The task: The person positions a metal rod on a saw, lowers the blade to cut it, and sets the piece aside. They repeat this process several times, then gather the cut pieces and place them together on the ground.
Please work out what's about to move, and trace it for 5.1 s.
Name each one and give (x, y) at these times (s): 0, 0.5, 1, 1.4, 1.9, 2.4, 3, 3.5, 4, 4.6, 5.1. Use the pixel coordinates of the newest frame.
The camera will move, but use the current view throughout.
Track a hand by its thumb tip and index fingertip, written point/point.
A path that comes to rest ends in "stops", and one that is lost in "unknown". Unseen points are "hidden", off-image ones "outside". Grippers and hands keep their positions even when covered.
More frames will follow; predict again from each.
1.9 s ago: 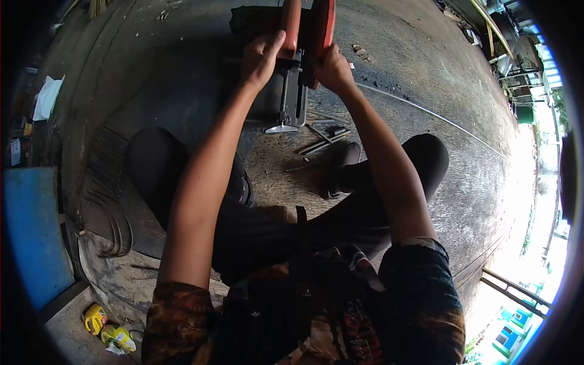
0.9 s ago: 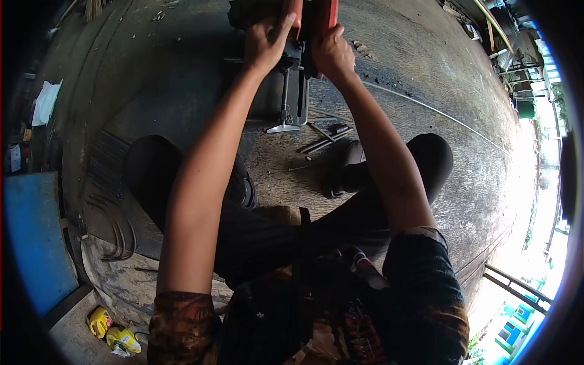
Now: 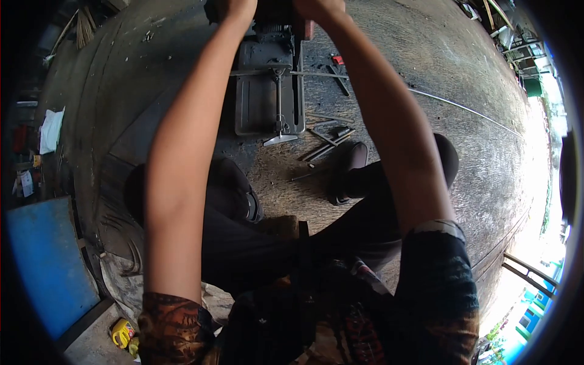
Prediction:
red chop saw: (278, 11) (285, 10) (285, 10) (285, 10) (285, 10) (285, 10) (285, 10) (285, 10) outside (280, 35) (281, 48)
long metal rod: (415, 90) (415, 90) (383, 71) (376, 74) (372, 78) (372, 80) (396, 87) stops
left hand: outside (298, 91)/(294, 80) (303, 90)/(301, 79) (303, 95)/(300, 83) (298, 92)/(298, 82) unknown
right hand: outside (323, 74)/(322, 83) (312, 74)/(312, 80) (311, 71)/(307, 76) (311, 72)/(307, 75) (311, 71)/(307, 74) (309, 83)/(309, 87) (310, 94)/(316, 88) outside (294, 71)/(311, 58) (291, 83)/(307, 64)

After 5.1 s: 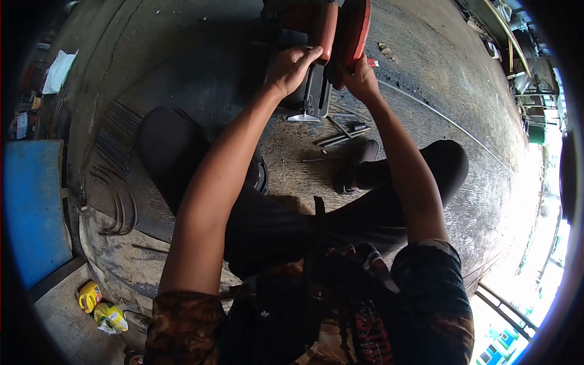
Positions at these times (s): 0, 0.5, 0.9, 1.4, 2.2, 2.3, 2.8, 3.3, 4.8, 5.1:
red chop saw: (338, 32) (335, 37) (335, 40) (335, 39) (347, 1) outside outside (343, 1) stops
long metal rod: (415, 100) (415, 100) (415, 100) (415, 100) (415, 100) (415, 100) (415, 100) (415, 100) (393, 90) (391, 90)
left hand: (319, 49)/(321, 56) (318, 62)/(319, 66) (321, 67)/(319, 70) (321, 68)/(319, 72) outside outside outside (336, 50)/(328, 35) (334, 80)/(337, 70) (330, 78)/(336, 68)
right hand: (339, 64)/(355, 54) (335, 70)/(355, 56) (337, 75)/(357, 58) (336, 76)/(355, 60) (359, 3)/(377, 12) (363, 4)/outside outside (384, 50)/(381, 59) (342, 65)/(337, 66) (342, 65)/(336, 66)

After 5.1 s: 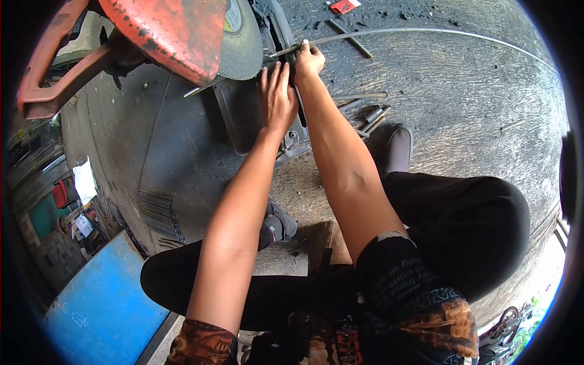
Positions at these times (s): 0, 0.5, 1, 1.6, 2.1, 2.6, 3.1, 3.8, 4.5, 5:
long metal rod: (397, 30) (397, 30) (397, 30) (413, 30) stops
short metal rod: (206, 86) (206, 86) (206, 86) (206, 86) (206, 86) (206, 84) (149, 127) (217, 150) stops
left hand: (286, 86)/(286, 64) (285, 88)/(286, 64) (286, 85)/(285, 61) (272, 108)/(270, 80) (216, 137)/(202, 119) (212, 141)/(197, 127) (199, 154)/(183, 145) (221, 189)/(204, 171) (242, 181)/(229, 160) (240, 175)/(232, 158)
right hand: (304, 40)/(299, 44) (305, 40)/(301, 44) (304, 40)/(302, 44) (296, 64)/(304, 60) (218, 114)/(214, 106) (211, 86)/(210, 79) (158, 130)/(154, 125) (228, 167)/(234, 154) (301, 156)/(316, 140) (270, 159)/(291, 144)

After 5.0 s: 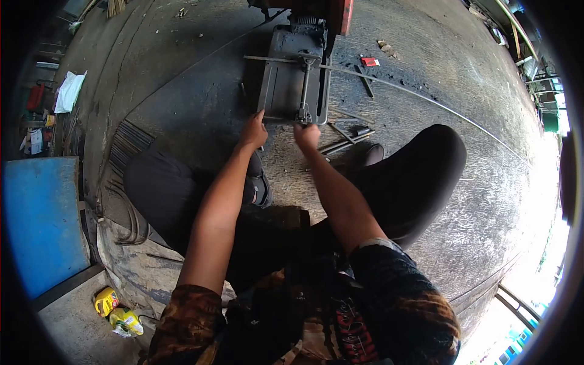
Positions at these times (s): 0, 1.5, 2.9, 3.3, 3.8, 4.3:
red chop saw: (319, 7) (319, 7) (319, 7) (319, 7) (319, 7) outside
left hand: (262, 122)/(262, 109) (289, 119)/(290, 120) (302, 128)/(288, 126) (296, 134)/(298, 107) (296, 115)/(297, 92) outside
right hand: (288, 124)/(304, 124) (321, 110)/(330, 117) (317, 112)/(333, 110) (311, 126)/(322, 111) (313, 115)/(319, 110) outside

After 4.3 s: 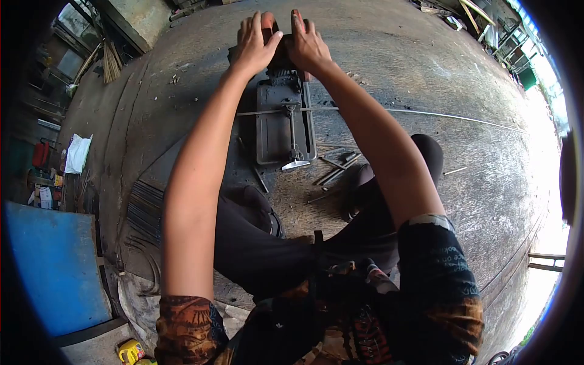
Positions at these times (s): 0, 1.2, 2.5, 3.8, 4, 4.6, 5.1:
red chop saw: (283, 38) (280, 45) (289, 74) (290, 86) stops
left hand: (280, 34)/(264, 13) (278, 21)/(277, 31) (284, 77)/(281, 85) (288, 107)/(283, 102) (287, 108)/(282, 103) stops
right hand: (292, 42)/(296, 17) (290, 40)/(301, 10) (292, 65)/(299, 42) (294, 80)/(301, 59) (295, 82)/(302, 63) (287, 73)/(301, 55) (292, 75)/(300, 54)

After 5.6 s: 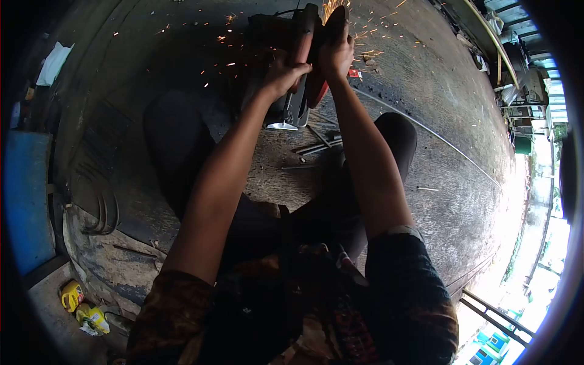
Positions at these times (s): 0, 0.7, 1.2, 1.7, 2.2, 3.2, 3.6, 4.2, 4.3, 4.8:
right hand: (330, 34)/(349, 19) (331, 36)/(348, 23) (329, 39)/(348, 23) (328, 44)/(348, 27) stops

